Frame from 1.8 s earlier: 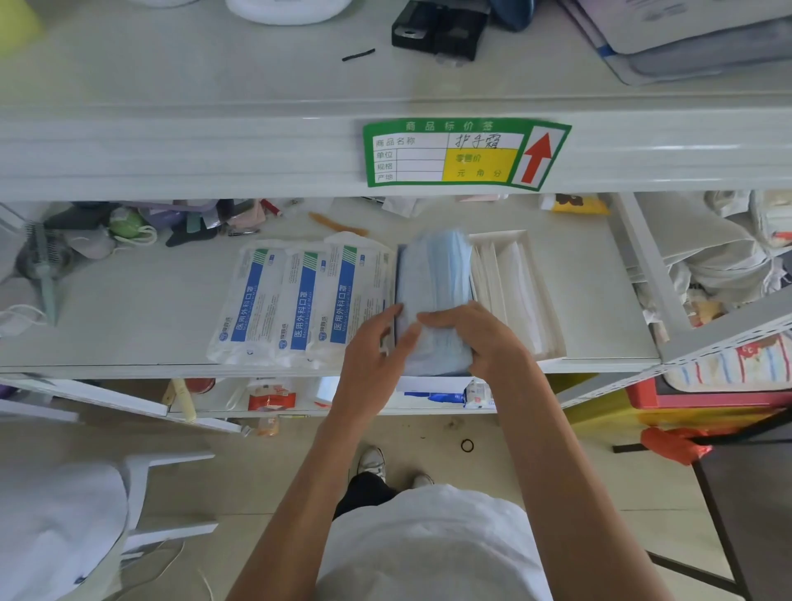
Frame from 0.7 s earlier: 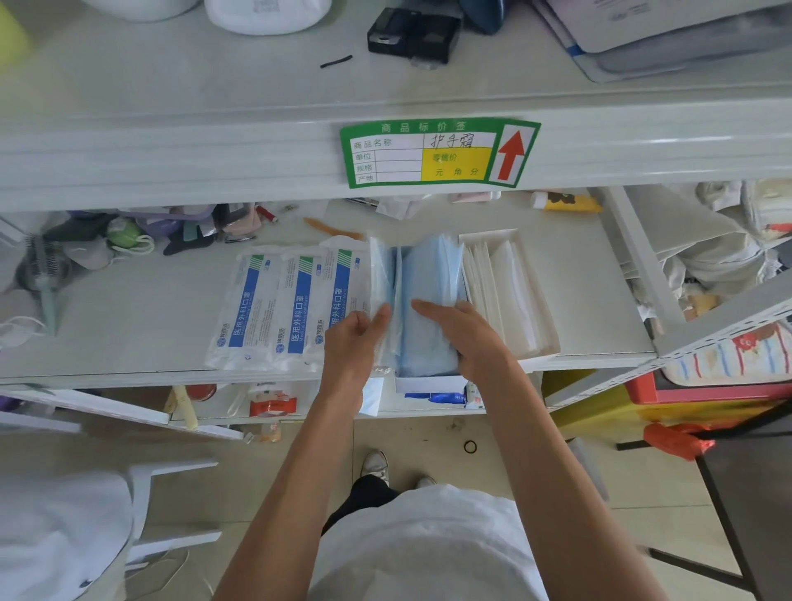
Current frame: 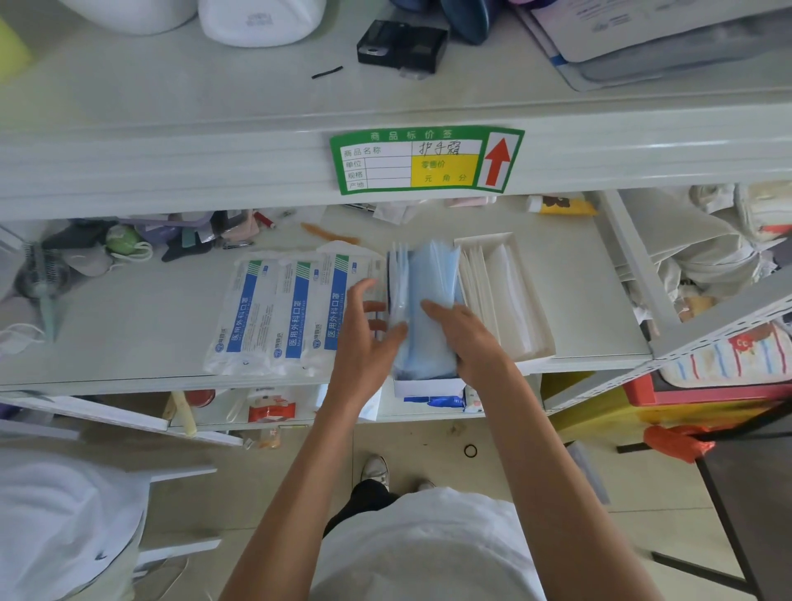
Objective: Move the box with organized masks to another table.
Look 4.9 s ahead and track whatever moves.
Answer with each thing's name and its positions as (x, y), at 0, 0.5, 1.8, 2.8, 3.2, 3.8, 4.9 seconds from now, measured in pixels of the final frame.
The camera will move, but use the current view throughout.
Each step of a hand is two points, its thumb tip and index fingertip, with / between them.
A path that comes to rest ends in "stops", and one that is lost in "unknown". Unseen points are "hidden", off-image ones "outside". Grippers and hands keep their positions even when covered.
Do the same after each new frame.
wrapped white mask: hidden hidden hidden (401, 300) (363, 292) (516, 258) hidden
left hand: (408, 320)/(380, 280) (411, 313)/(403, 317) (400, 314)/(402, 310) (408, 309)/(397, 324) (335, 306)/(335, 302) (441, 320)/(427, 318) (413, 342)/(398, 311)
right hand: (419, 298)/(421, 311) (415, 309)/(423, 312) (418, 311)/(424, 313) (427, 303)/(426, 311) (429, 308)/(435, 305) (544, 258)/(537, 266) (440, 346)/(456, 311)

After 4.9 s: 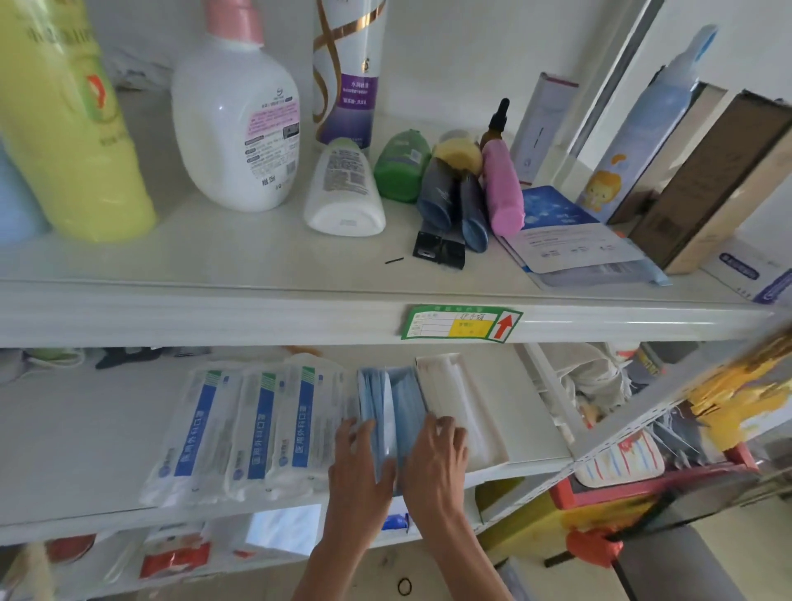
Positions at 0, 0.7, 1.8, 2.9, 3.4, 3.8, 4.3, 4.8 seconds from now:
stack of blue masks: (392, 415) (391, 416) (389, 428) (404, 432) (407, 434) (407, 435) (411, 436) (404, 437)
wrapped white mask: (387, 415) (387, 415) (366, 403) (370, 406) (383, 417) (383, 415) (375, 411) (382, 421)
left hand: (389, 454)/(374, 423) (387, 442)/(374, 414) (371, 435)/(378, 420) (383, 438)/(386, 424) (415, 457)/(380, 417) (392, 456)/(378, 413) (420, 453)/(388, 442) (371, 430)/(368, 436)
right hand: (413, 458)/(425, 422) (378, 458)/(383, 431) (371, 428)/(383, 414) (400, 425)/(396, 430) (405, 433)/(399, 441) (409, 430)/(403, 439) (411, 428)/(402, 437) (398, 436)/(399, 450)

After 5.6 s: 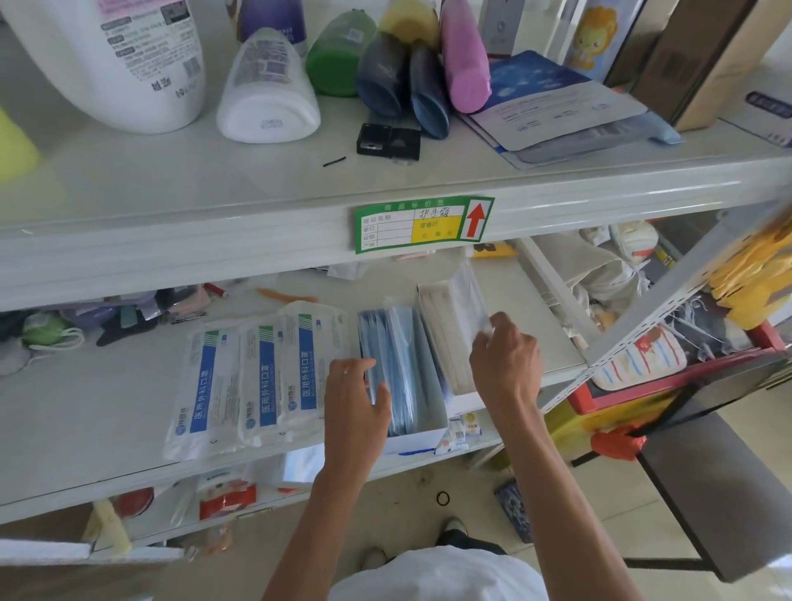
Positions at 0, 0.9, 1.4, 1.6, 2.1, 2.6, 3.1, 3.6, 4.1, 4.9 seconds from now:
wrapped white mask: hidden hidden hidden hidden hidden hidden hidden (396, 369) (395, 365) (363, 340)
left hand: (383, 381)/(374, 360) (373, 373)/(370, 363) (369, 377)/(370, 369) (369, 378)/(368, 365) (373, 381)/(370, 367) (371, 382)/(370, 366) (373, 376)/(368, 363) (378, 376)/(369, 365) (380, 381)/(383, 363) (353, 357)/(354, 376)
right hand: (494, 334)/(492, 328) (395, 334)/(395, 375) (416, 376)/(411, 386) (414, 377)/(412, 387) (433, 360)/(425, 366) (424, 359)/(417, 363) (375, 337)/(392, 358) (396, 354)/(403, 363) (403, 340)/(399, 361) (397, 345)/(406, 357)

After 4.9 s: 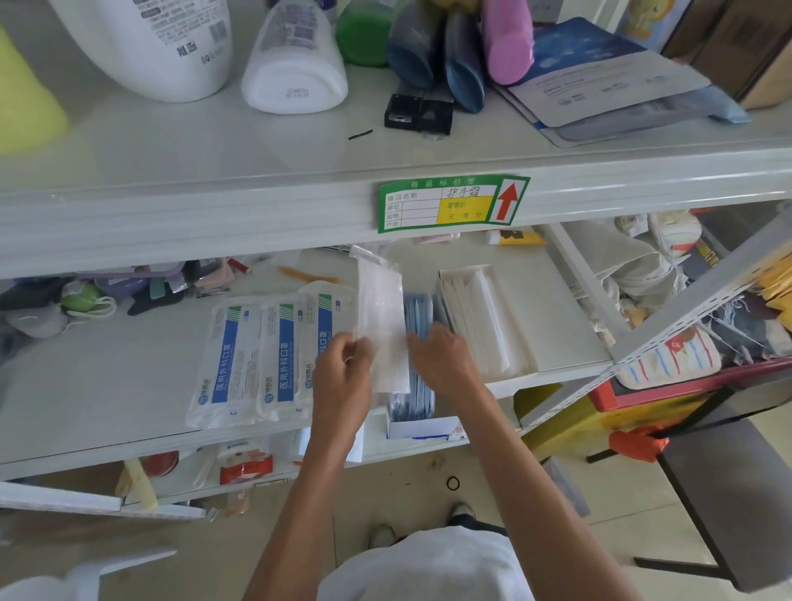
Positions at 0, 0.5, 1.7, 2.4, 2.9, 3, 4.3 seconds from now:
stack of blue masks: (416, 354) (415, 355) (415, 355) (415, 355) (419, 346) (421, 345) (422, 338)
wrapped white mask: (381, 323) (503, 276) hidden hidden hidden hidden hidden
wrapped white mask: hidden hidden (389, 345) (510, 292) (489, 312) (487, 311) hidden
left hand: (370, 340)/(370, 358) (406, 356)/(404, 354) (369, 349)/(367, 344) (411, 372)/(412, 360) (425, 365)/(417, 347) (424, 362)/(415, 343) (393, 355)/(381, 333)
right hand: (415, 330)/(423, 342) (524, 271)/(518, 281) (443, 301)/(444, 324) (522, 301)/(520, 313) (488, 345)/(486, 340) (478, 345)/(477, 344) (388, 347)/(401, 351)

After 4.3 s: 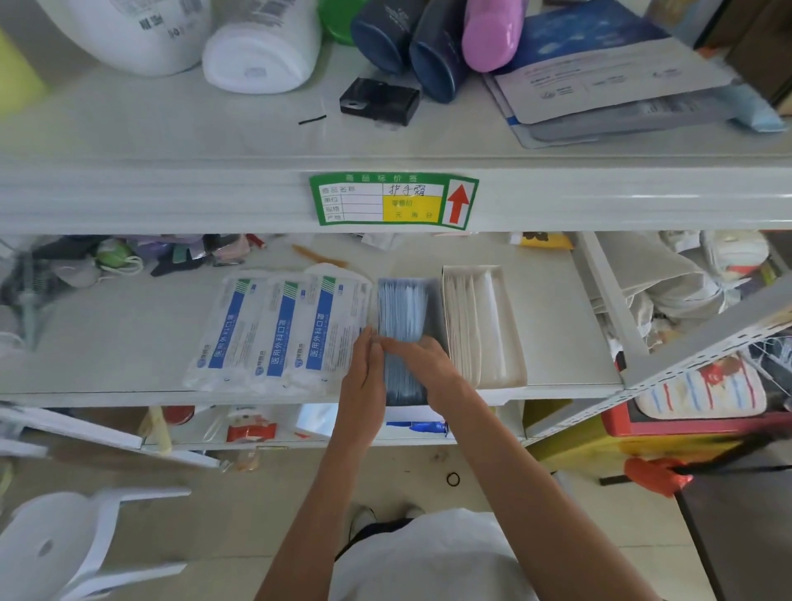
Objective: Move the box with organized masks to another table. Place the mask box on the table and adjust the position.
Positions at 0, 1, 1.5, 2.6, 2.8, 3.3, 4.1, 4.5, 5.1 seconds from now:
left hand: (377, 347)/(370, 324) (368, 356)/(356, 314) (366, 354)/(370, 305) (408, 345)/(386, 313) (376, 351)/(386, 298) (398, 340)/(406, 309) (411, 335)/(394, 310) (419, 338)/(406, 306) (395, 347)/(393, 303)
right hand: (373, 338)/(389, 344) (411, 327)/(402, 335) (411, 320)/(396, 333) (415, 321)/(394, 332) (418, 319)/(399, 331) (421, 317)/(401, 330) (423, 305)/(410, 324) (427, 316)/(402, 326) (429, 316)/(400, 331)

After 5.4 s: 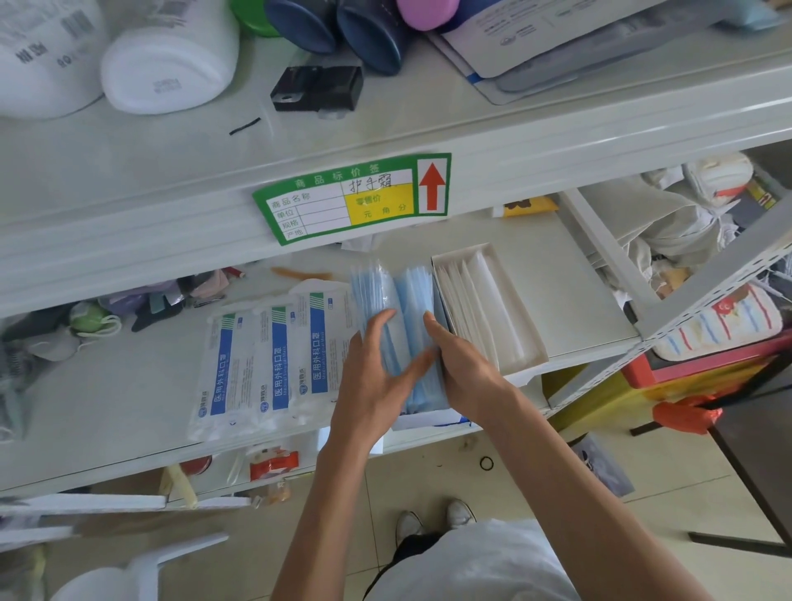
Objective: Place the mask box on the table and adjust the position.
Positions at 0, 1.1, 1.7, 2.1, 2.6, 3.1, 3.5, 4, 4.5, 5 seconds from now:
open box for blue masks: (413, 357) (413, 357) (413, 357) (413, 357) (413, 357) (419, 352) (454, 368) (746, 531) outside outside
open box of white masks: (490, 316) (490, 316) (490, 316) (490, 316) (490, 316) (485, 321) (531, 359) outside outside outside
stack of blue masks: (400, 337) (397, 334) (396, 334) (399, 335) (404, 329) (414, 342) (453, 361) (782, 543) outside outside
left hand: (426, 346)/(397, 308) (390, 349)/(388, 309) (394, 349)/(379, 312) (400, 344)/(361, 286) (431, 359)/(384, 315) (402, 383)/(398, 383) (433, 401)/(434, 401) (716, 554)/(685, 542) outside outside
right hand: (421, 311)/(400, 329) (433, 304)/(423, 321) (432, 305)/(424, 322) (421, 333)/(423, 351) (423, 343)/(412, 320) (532, 322)/(526, 331) (604, 383)/(572, 377) outside unknown

